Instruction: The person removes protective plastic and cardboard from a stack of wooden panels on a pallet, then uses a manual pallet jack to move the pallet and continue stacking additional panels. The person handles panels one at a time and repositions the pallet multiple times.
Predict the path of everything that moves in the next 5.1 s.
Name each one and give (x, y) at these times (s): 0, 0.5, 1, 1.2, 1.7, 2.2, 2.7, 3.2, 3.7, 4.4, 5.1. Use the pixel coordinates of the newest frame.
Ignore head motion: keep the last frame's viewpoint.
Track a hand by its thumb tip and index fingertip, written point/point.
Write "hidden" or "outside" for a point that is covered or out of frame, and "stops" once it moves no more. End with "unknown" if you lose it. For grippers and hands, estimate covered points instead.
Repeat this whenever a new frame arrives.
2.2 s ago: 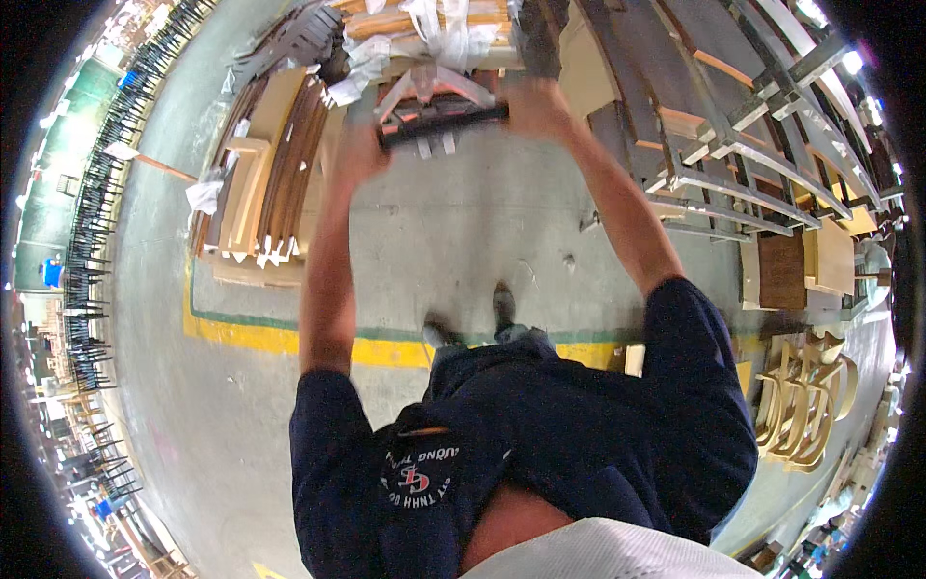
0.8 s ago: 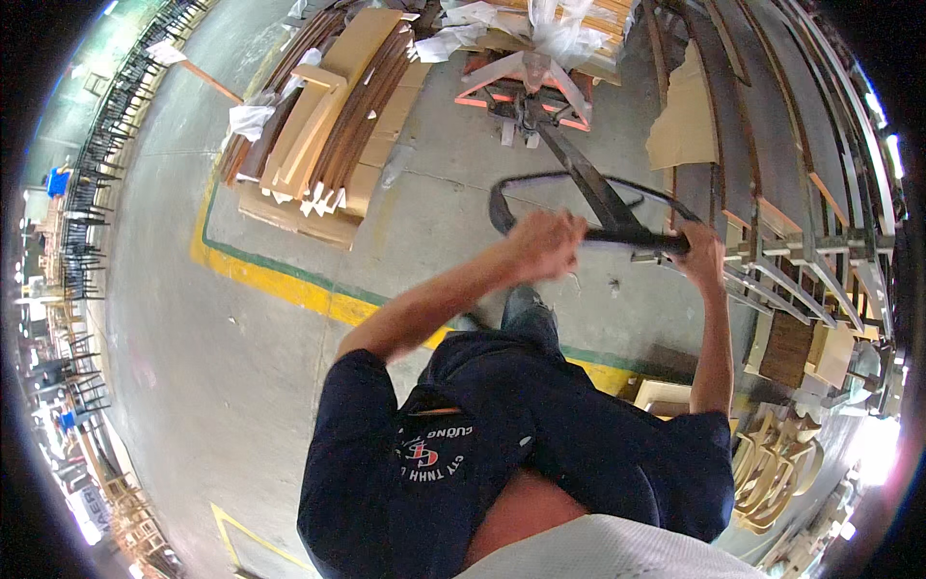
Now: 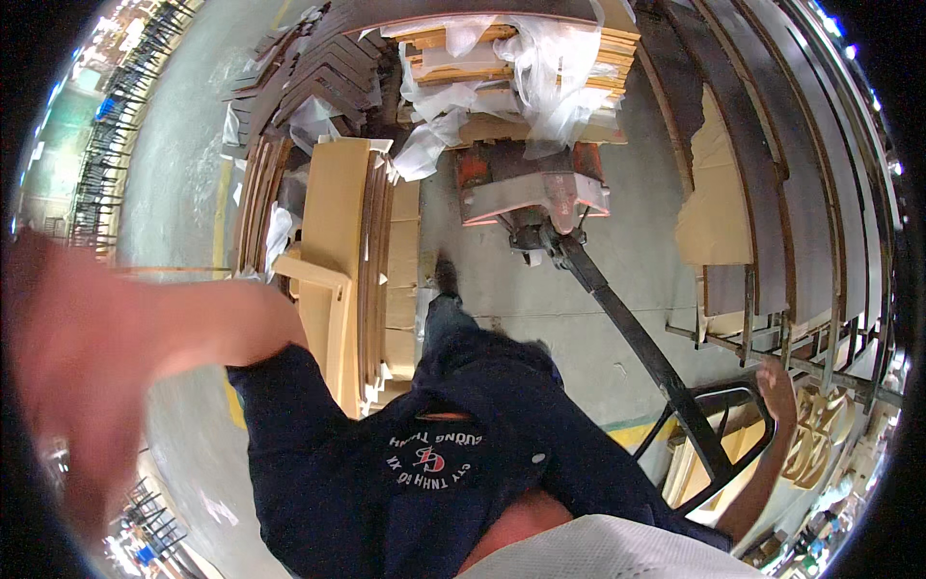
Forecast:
larger white foam block: hidden outside outside outside outside outside outside outside (538, 85) (586, 155) (786, 166)
smaller white foam block: hidden outside outside outside outside outside outside outside (626, 158) (676, 271) (803, 275)
right hand: (759, 384)/(759, 368) (656, 237)/(656, 223) (536, 135)/(535, 134) (500, 79)/(501, 84) (504, 44)/(506, 53) (506, 49)/(514, 58) outside outside (629, 180)/(624, 182) (664, 297)/(664, 293) (815, 291)/(812, 294)

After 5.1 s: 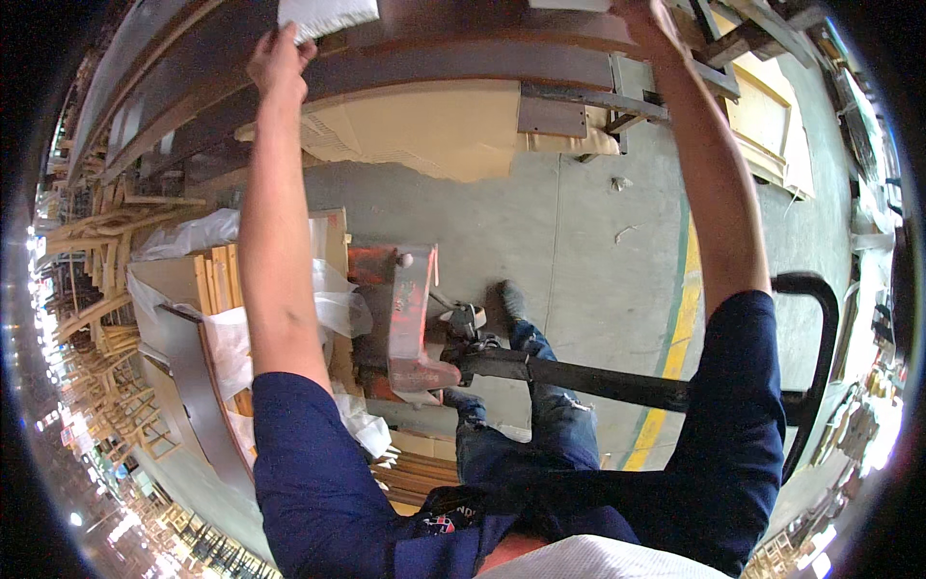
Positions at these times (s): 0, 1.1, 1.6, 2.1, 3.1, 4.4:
larger white foam block: (328, 13) outside outside outside outside hidden
smaller white foam block: (569, 4) hidden outside outside outside hidden
dark brown wooden panel: (200, 391) (200, 391) (200, 391) (220, 405) (255, 347) (362, 1)
left hand: (292, 29)/(287, 30) (322, 51)/(308, 49) (286, 475)/(289, 476) (250, 490)/(253, 488) (206, 455)/(211, 445) (162, 96)/(167, 84)
right hand: outside outside (273, 351)/(281, 350) (222, 387)/(231, 373) (321, 370)/(314, 344) outside

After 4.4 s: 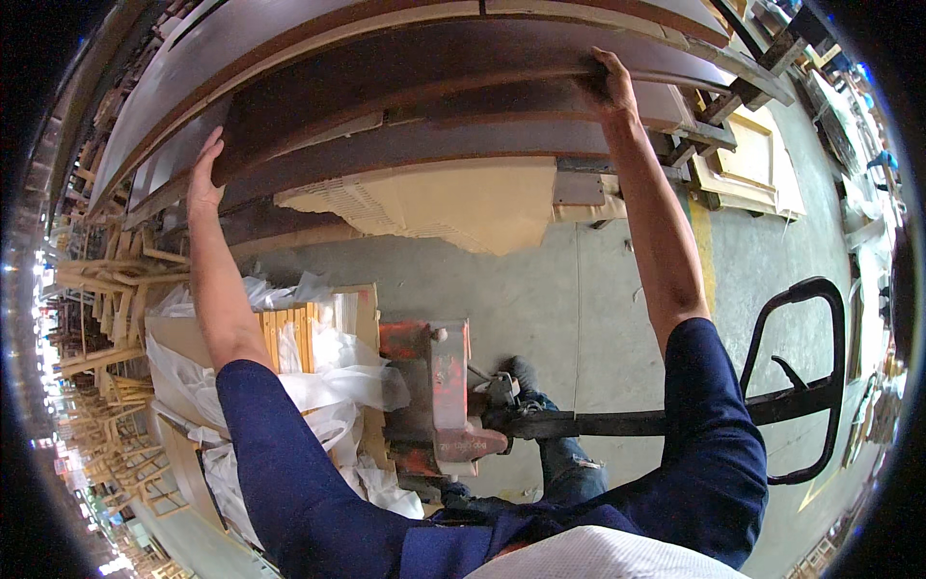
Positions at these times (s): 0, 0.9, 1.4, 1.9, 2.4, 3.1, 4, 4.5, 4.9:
red pallet jack with black handle: (450, 402) (450, 402) (450, 402) (450, 402) (458, 437) (455, 395) (456, 388) (466, 423) (466, 423)
dark brown wooden panel: (420, 75) (440, 54) (440, 54) hidden hidden hidden hidden hidden hidden
left hand: (213, 141)/(215, 130) (325, 169)/(323, 158) (404, 510)/(403, 509) (396, 541)/(395, 537) (457, 511)/(455, 506) (467, 496)/(462, 490) (471, 503)/(468, 504) (358, 534)/(351, 532) (240, 521)/(242, 521)
right hand: (594, 50)/(586, 50) (550, 47)/(545, 46) (502, 371)/(495, 378) (491, 497)/(478, 482) (772, 482)/(794, 456) (742, 434)/(759, 431) (742, 402)/(747, 402) (756, 388)/(770, 375) (307, 488)/(284, 470)

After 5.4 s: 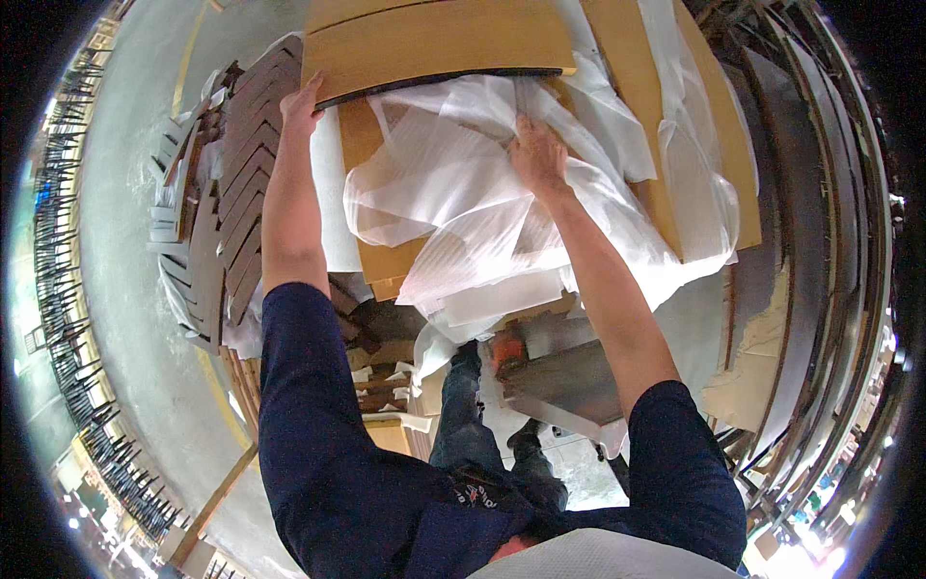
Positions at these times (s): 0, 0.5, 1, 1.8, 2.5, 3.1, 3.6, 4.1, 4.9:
white protective wrapping sheet: (485, 195) (484, 211) (491, 238) (504, 314) (503, 233) (518, 231) (507, 213) (489, 318) (503, 327)
light tan wooden panel: (437, 46) (441, 52) (451, 71) (504, 191) (715, 302) (681, 157) (670, 149) (679, 146) (679, 146)
light tan wooden panel: (412, 6) (412, 6) (412, 6) (412, 6) (412, 6) (412, 6) (412, 6) (412, 6) (508, 76)
left hand: (319, 73)/(315, 88) (322, 90)/(328, 87) (347, 122)/(353, 118) (377, 303)/(371, 263) (505, 217)/(479, 171) (438, 192)/(443, 180) (470, 232)/(468, 232) (476, 469)/(469, 463) (527, 334)/(512, 315)
right hand: (513, 142)/(520, 120) (494, 151)/(495, 136) (520, 193)/(522, 175) (586, 215)/(557, 192) (768, 335)/(748, 309) (735, 147)/(708, 143) (703, 126)/(701, 131) (466, 94)/(485, 79) (557, 368)/(550, 342)

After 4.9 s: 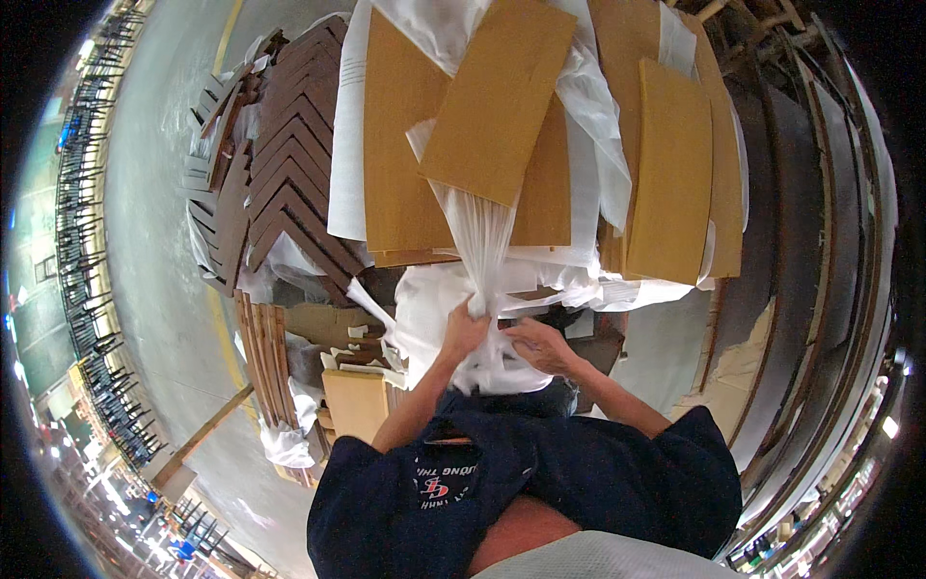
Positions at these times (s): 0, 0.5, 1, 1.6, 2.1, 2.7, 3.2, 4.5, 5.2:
white protective wrapping sheet: (470, 304) (512, 347) (669, 404) hidden (875, 412) (878, 401) (872, 397) (878, 375) (881, 363)
light tan wooden panel: (501, 98) (518, 124) (529, 119) stops
left hand: (492, 314)/(484, 297) (547, 429)/(557, 419) (660, 426)/(678, 410) unknown
right hand: (514, 348)/(512, 325) (545, 439)/(532, 411) (686, 447)/(699, 410) unknown

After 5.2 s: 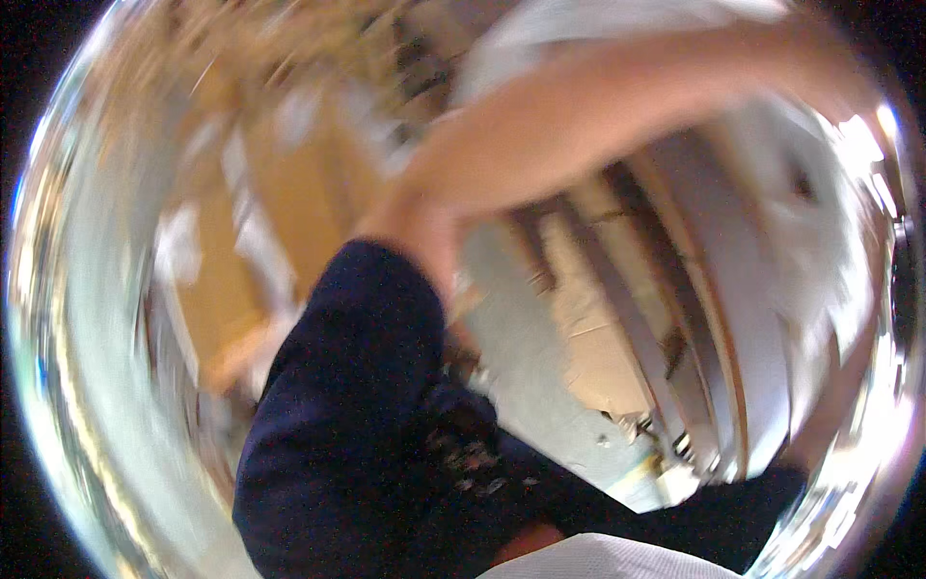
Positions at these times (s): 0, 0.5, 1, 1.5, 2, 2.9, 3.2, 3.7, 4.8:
white protective wrapping sheet: (789, 188) (789, 188) (789, 188) (789, 188) (789, 188) (789, 188) (789, 188) (789, 188) (797, 235)
light tan wooden panel: (311, 188) (311, 188) (317, 220) (292, 216) (338, 135) (859, 230) (849, 242) (850, 190) (804, 124)
left hand: (813, 107)/(826, 90) (314, 325)/(302, 324) (325, 287)/(321, 301) (274, 274)/(283, 266) (269, 286)/(271, 259) (862, 221)/(846, 194) (865, 193)/(852, 188) (863, 149)/(857, 152) (853, 194)/(849, 192)
right hand: (835, 224)/(841, 210) (506, 283)/(494, 272) (352, 260)/(379, 251) (317, 242)/(332, 254) (346, 261)/(387, 242) (881, 272)/(869, 258) (883, 274)/(876, 260) (873, 292)/(877, 278) (852, 264)/(857, 261)

